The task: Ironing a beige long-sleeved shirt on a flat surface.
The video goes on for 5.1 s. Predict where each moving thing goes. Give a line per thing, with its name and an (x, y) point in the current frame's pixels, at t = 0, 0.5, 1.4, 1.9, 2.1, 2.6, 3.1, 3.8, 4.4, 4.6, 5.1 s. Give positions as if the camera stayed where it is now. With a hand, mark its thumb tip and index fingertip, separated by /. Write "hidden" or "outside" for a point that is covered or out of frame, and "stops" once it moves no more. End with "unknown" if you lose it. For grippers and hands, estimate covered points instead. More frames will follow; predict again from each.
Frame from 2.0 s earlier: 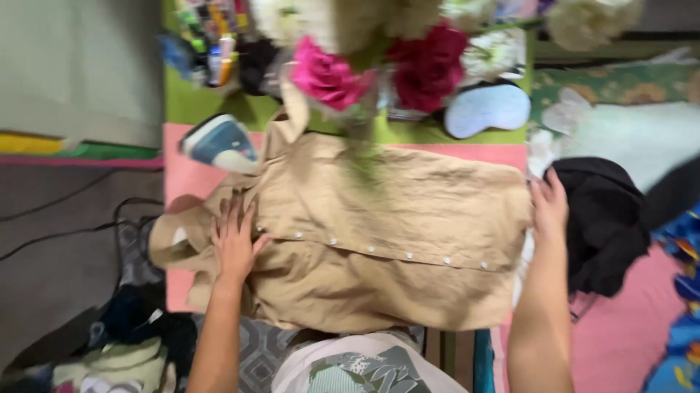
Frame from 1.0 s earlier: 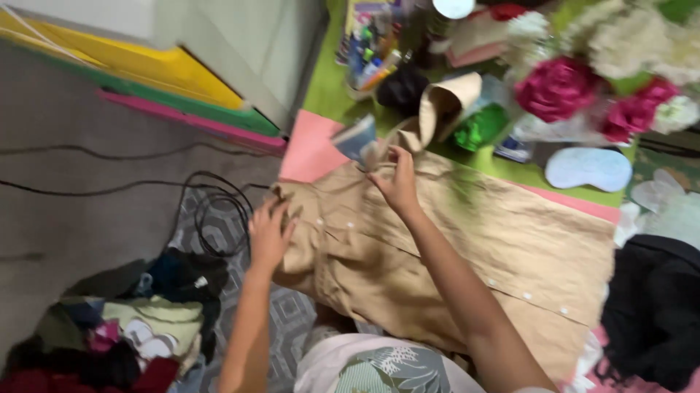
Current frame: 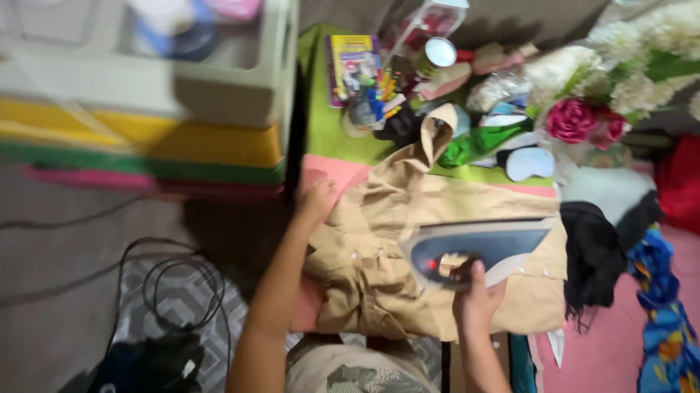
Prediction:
blue and white iron: (472, 253) (476, 278) (482, 268) (454, 255) (432, 235) (395, 256) (400, 257) (380, 262) (403, 268) (379, 259) (408, 262)
beige button-up shirt: (416, 235) (438, 231) (429, 225) (411, 238) (408, 255) (446, 291) stops
left hand: (333, 187)/(332, 182) (364, 164)/(359, 159) (321, 231)/(311, 225) (340, 287)/(339, 281) (338, 267)/(332, 260) (311, 246)/(304, 243) (317, 248)/(310, 247) (314, 247)/(307, 241) (316, 246)/(307, 239) stops
right hand: (477, 262)/(480, 257) (477, 288)/(483, 290) (491, 284)/(494, 284) (460, 272)/(471, 273) (439, 253)/(453, 244) (383, 254)/(365, 237) (391, 258)/(371, 244) (378, 260)/(360, 244) (396, 263)/(377, 247) (379, 257)/(361, 240) (402, 265)/(384, 251)

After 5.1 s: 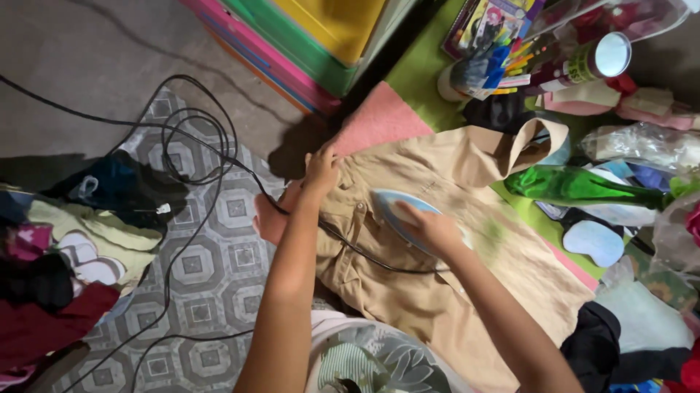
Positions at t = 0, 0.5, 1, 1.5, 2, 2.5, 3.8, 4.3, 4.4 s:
blue and white iron: (416, 221) (412, 218) (418, 224) (419, 222) (427, 214) (442, 221) (437, 201) (441, 231) (416, 212)
right hand: (402, 225)/(397, 200) (403, 220)/(401, 195) (409, 225)/(409, 198) (412, 220)/(416, 194) (418, 210)/(425, 185) (433, 219)/(437, 194) (434, 202)/(440, 179) (431, 235)/(425, 211) (407, 222)/(400, 197)

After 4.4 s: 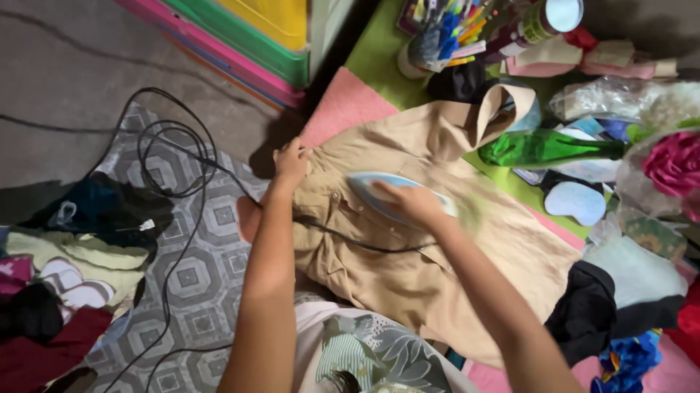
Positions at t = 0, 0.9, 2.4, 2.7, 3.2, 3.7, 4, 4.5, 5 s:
blue and white iron: (396, 198) (408, 215) (453, 238) (421, 201) (453, 238) (469, 237) (439, 197) (453, 201) (456, 201)
beige button-up shirt: (418, 238) (418, 238) (418, 238) (418, 238) (418, 238) (418, 238) (421, 229) (417, 227) (400, 234)
left hand: (309, 153)/(302, 149) (305, 150)/(298, 146) (303, 148)/(296, 143) (300, 146)/(294, 143) (300, 144)/(295, 142) (314, 125)/(309, 127) (413, 119)/(409, 105) (417, 104)/(408, 107) (409, 147)/(413, 141)
right hand: (389, 209)/(378, 185) (397, 219)/(392, 195) (445, 234)/(449, 212) (417, 197)/(421, 174) (445, 228)/(454, 209) (461, 231)/(467, 210) (437, 197)/(444, 178) (450, 194)/(457, 178) (452, 190)/(460, 173)

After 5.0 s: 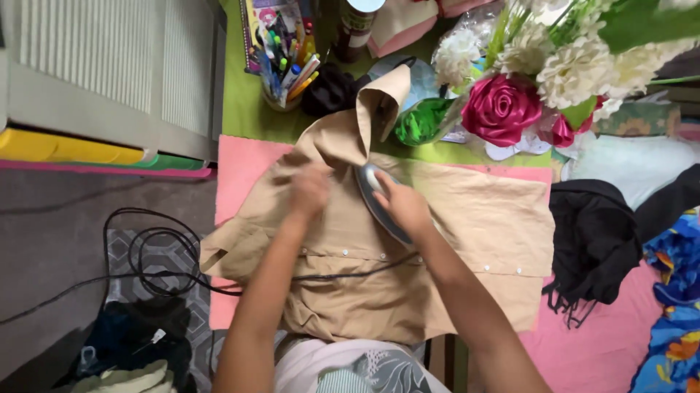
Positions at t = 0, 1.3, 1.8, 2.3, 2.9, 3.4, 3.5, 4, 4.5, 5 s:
blue and white iron: (388, 203) (390, 217) (390, 217) (394, 218) (392, 204) (385, 203) (380, 219) (365, 230) (360, 227) (394, 214)
left hand: (321, 174)/(323, 166) (340, 193)/(331, 168) (342, 197)/(330, 168) (341, 200)/(329, 170) (342, 201)/(331, 171) (316, 229)/(306, 182) (309, 229)/(298, 180) (300, 230)/(285, 175) (301, 213)/(284, 180) (297, 207)/(285, 178)
right hand: (377, 196)/(378, 174) (383, 205)/(390, 182) (385, 204)/(392, 180) (387, 204)/(392, 180) (384, 191)/(389, 169) (377, 193)/(382, 171) (372, 204)/(375, 182) (356, 212)/(361, 187) (354, 210)/(364, 185) (392, 193)/(402, 175)

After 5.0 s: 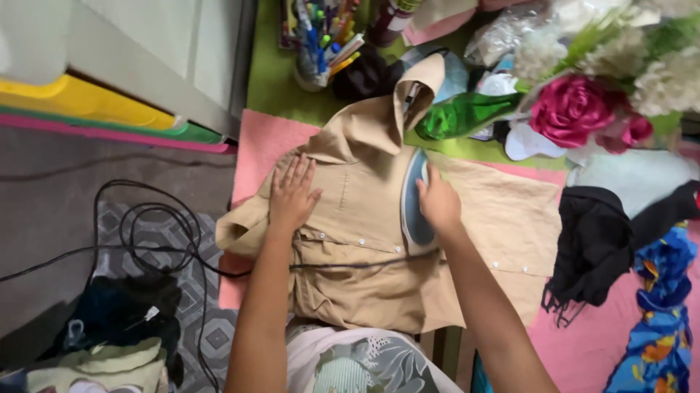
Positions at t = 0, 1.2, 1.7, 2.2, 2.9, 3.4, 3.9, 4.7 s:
blue and white iron: (419, 202) (420, 222) (448, 208) (469, 212) (464, 224) (481, 223) (487, 222) (508, 221)
left hand: (321, 189)/(312, 158) (316, 185)/(312, 160) (315, 183)/(312, 159) (319, 185)/(315, 159) (401, 196)/(406, 175) (406, 195)/(408, 168) (406, 196)/(404, 171) (412, 189)/(406, 171)
right hand: (419, 181)/(430, 164) (422, 204)/(439, 185) (449, 194)/(463, 175) (471, 191)/(485, 176) (464, 203)/(480, 181) (477, 210)/(489, 190) (488, 206)/(504, 189) (513, 208)/(529, 194)

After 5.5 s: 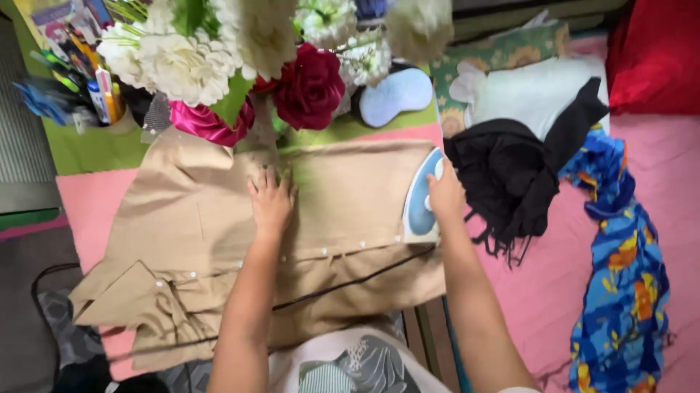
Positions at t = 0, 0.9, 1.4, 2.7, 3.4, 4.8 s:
blue and white iron: (424, 196) (439, 206) (370, 200) (280, 177) (300, 168) (441, 217)
left hand: (296, 189)/(288, 168) (267, 213)/(255, 185) (185, 235)/(170, 189) (168, 196)/(161, 183) (176, 202)/(166, 187) (167, 203)/(154, 190)
right hand: (428, 182)/(445, 165) (448, 179)/(465, 166) (359, 206)/(339, 193) (267, 179)/(244, 168) (284, 167)/(260, 155) (452, 188)/(470, 174)

